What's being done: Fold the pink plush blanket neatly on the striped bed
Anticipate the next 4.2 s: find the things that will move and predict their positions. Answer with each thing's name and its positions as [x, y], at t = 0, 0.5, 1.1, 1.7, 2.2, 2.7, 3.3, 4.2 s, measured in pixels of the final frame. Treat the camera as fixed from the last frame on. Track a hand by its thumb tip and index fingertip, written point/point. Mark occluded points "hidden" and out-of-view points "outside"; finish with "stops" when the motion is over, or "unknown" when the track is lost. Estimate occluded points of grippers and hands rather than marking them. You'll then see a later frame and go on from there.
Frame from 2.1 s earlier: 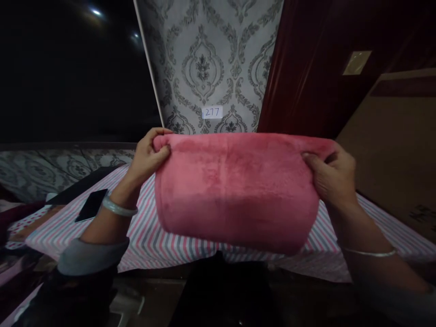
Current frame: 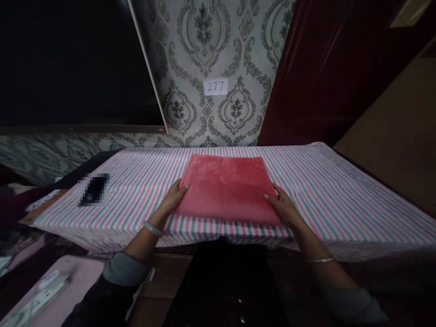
pink plush blanket: [228, 187] [227, 189] [225, 196] [225, 196] [225, 195] [225, 191] [229, 154] [230, 190]
left hand: [192, 184]/[189, 179] [200, 154]/[197, 147] [212, 163]/[208, 164] [204, 159]/[200, 162] [200, 158]/[195, 158] [200, 155]/[196, 155] [175, 162]/[177, 146] [184, 213]/[191, 197]
right hand: [263, 193]/[267, 182] [254, 162]/[255, 153] [237, 165]/[238, 162] [245, 163]/[247, 163] [251, 164]/[257, 159] unknown

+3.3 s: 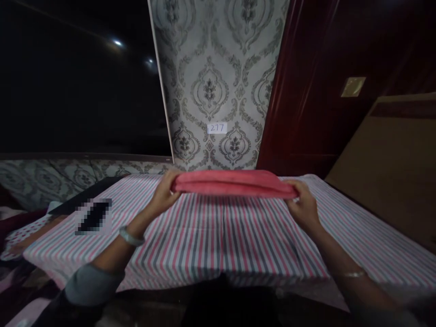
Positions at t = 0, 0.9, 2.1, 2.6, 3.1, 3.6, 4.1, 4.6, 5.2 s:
pink plush blanket: [232, 183] [232, 218] stops
left hand: [183, 189]/[187, 175] [186, 242]/[194, 224] [183, 226]/[181, 234] [189, 221]/[185, 210] [209, 209]/[203, 197] [208, 207]/[203, 196] [215, 193]/[210, 189] [214, 192]/[211, 188] [211, 216]/[209, 202]
right hand: [283, 195]/[280, 185] [273, 234]/[270, 219] [284, 235]/[284, 243] [286, 228]/[282, 223] [244, 205]/[248, 196] [245, 205]/[248, 197] [232, 196]/[233, 190] [233, 195]/[234, 189] [248, 219]/[247, 208]

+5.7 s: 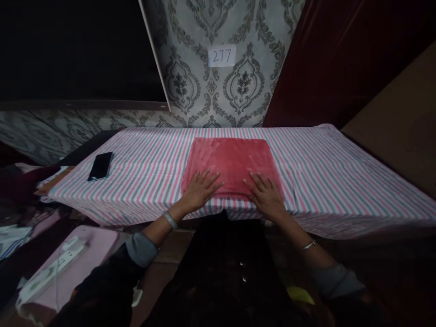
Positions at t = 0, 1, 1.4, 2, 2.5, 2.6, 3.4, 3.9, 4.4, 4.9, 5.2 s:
left hand: [214, 193]/[223, 184] [235, 203]/[237, 187] [230, 193]/[233, 181] [231, 168]/[238, 158] [231, 151]/[232, 143] [230, 148]/[230, 140] [214, 152]/[217, 144] [212, 152]/[215, 144] [252, 156]/[257, 147] [256, 153]/[259, 145] [268, 154]/[267, 146]
right hand: [249, 194]/[242, 181] [230, 184]/[223, 173] [220, 167]/[215, 159] [217, 179]/[211, 171] [215, 180]/[211, 168] [216, 180]/[211, 168] [195, 187]/[188, 176] [199, 202]/[190, 186] [233, 185]/[228, 169] [239, 195]/[231, 180] [246, 185]/[242, 170]

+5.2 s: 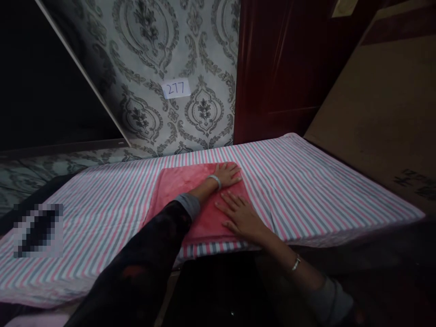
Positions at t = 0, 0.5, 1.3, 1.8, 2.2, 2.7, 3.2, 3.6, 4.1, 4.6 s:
pink plush blanket: [200, 200] [200, 200] [200, 200] [200, 200] [201, 204] [200, 204] [191, 197] [197, 211] [203, 207] [205, 207]
left hand: [241, 177]/[240, 167] [239, 175]/[239, 164] [182, 219]/[184, 201] [161, 245]/[162, 219] [154, 244]/[161, 220] [150, 244]/[158, 222] [118, 204]/[122, 187] [129, 154]/[131, 155] [167, 174]/[166, 173] unknown
right hand: [221, 220]/[216, 202] [232, 235]/[225, 217] [220, 229]/[213, 212] [252, 233]/[243, 210] [256, 231]/[244, 209] [255, 230]/[246, 210] [263, 186]/[259, 175] [246, 139]/[247, 141] [231, 165]/[237, 160] [233, 166]/[236, 159]

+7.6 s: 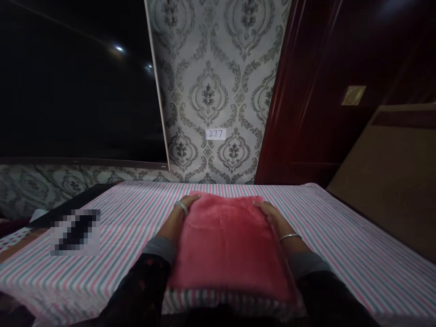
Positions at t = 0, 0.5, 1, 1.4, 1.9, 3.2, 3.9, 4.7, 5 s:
pink plush blanket: [230, 243] [230, 183] [223, 241] stops
left hand: [203, 194]/[198, 197] [186, 182]/[181, 166] [171, 276]/[176, 262] [209, 248]/[204, 224] [206, 260]/[200, 235] [217, 207]/[212, 200] [198, 212]/[190, 205] [207, 251]/[202, 232] [181, 259]/[180, 241]
right hand: [251, 203]/[251, 204] [274, 183]/[276, 167] [283, 280]/[276, 266] [237, 244]/[239, 224] [237, 256]/[239, 235] [235, 211]/[236, 203] [234, 210]/[236, 203] [240, 245]/[240, 229] [272, 264]/[268, 247]

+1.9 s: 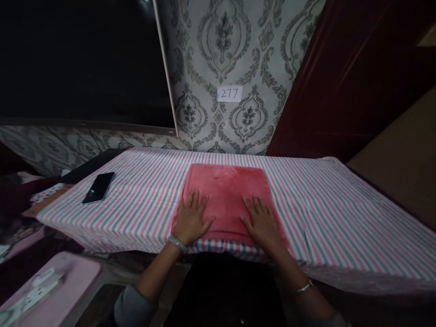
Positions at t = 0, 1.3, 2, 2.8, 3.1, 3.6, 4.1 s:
left hand: [213, 218]/[207, 198] [225, 174]/[219, 167] [205, 178]/[197, 172] [214, 212]/[209, 196] [190, 216]/[188, 202] [232, 240]/[232, 219] [205, 202]/[212, 193]
right hand: [241, 217]/[244, 201] [242, 179]/[244, 172] [242, 178]/[243, 171] [245, 208]/[246, 195] [274, 226]/[271, 212] [234, 231]/[230, 215] [251, 208]/[246, 199]

